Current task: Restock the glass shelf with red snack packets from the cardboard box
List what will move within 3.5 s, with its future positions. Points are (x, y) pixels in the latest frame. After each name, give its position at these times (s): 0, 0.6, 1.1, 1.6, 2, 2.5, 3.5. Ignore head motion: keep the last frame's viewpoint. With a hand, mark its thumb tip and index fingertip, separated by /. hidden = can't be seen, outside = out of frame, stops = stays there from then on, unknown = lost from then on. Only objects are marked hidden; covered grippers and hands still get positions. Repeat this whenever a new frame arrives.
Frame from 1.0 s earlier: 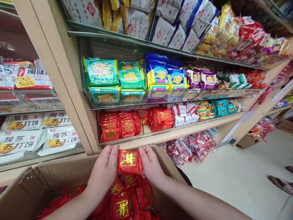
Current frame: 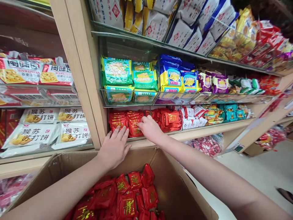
red snack packet with gold character: hidden hidden hidden (133, 176) (137, 151) (139, 155) (139, 151)
left hand: (130, 144)/(130, 130) (129, 157)/(135, 145) (130, 202)/(137, 186) unknown
right hand: (139, 128)/(140, 129) (135, 176)/(135, 168) (138, 208)/(128, 181) (139, 189)/(136, 170) (138, 164)/(138, 142) (145, 138)/(145, 146) (153, 138)/(147, 144)

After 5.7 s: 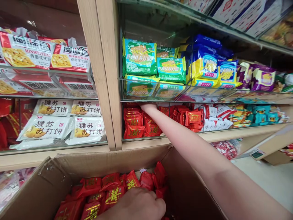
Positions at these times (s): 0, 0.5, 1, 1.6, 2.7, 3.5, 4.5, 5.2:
red snack packet with gold character: hidden hidden hidden hidden hidden (156, 153) (160, 152) (163, 174)
left hand: outside/(155, 217) outside outside outside (147, 214)/(146, 205) (161, 152)/(154, 147) (152, 142)/(152, 160) (155, 153)/(149, 138)

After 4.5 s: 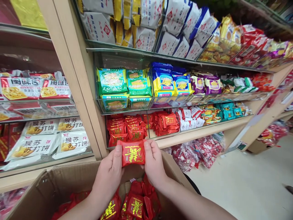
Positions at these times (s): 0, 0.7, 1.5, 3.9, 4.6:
red snack packet with gold character: (133, 153) (134, 170) (124, 139) hidden hidden
left hand: (124, 146)/(127, 161) (128, 155)/(128, 144) (108, 147)/(113, 146) (125, 203)/(130, 191) (140, 174)/(137, 169)
right hand: (146, 142)/(143, 147) (138, 151)/(138, 158) (129, 137)/(130, 140) (132, 214)/(135, 205) (135, 152)/(138, 156)

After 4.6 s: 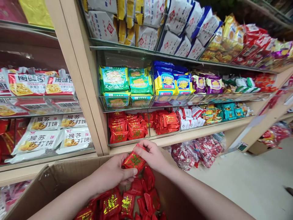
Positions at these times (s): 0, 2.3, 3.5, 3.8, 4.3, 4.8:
red snack packet with gold character: hidden hidden hidden hidden (129, 169) (138, 154)
left hand: (140, 170)/(137, 165) (136, 182)/(145, 174) (124, 218)/(128, 209) (127, 213)/(133, 201) (128, 178)/(125, 166) (133, 147)/(130, 144)
right hand: (136, 148)/(138, 152) (122, 116)/(124, 115) (138, 207)/(134, 188) unknown

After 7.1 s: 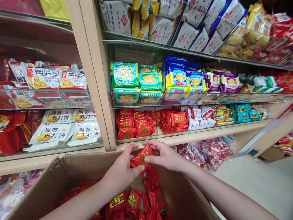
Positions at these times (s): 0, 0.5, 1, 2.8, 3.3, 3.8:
red snack packet with gold character: (142, 159) (127, 113) (125, 115) stops
red snack packet with gold character: hidden hidden hidden hidden outside (117, 204)
left hand: (146, 163)/(140, 148) (143, 180)/(146, 166) (143, 199)/(146, 192) outside outside unknown
right hand: (146, 159)/(145, 150) (128, 113)/(130, 111) (129, 112)/(132, 115) unknown

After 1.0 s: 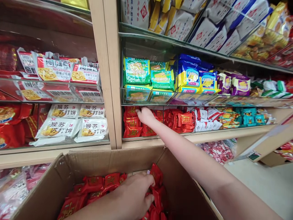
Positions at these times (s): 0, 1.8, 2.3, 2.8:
red snack packet with gold character: hidden hidden outside (122, 201)
left hand: (151, 198)/(154, 191) outside outside unknown

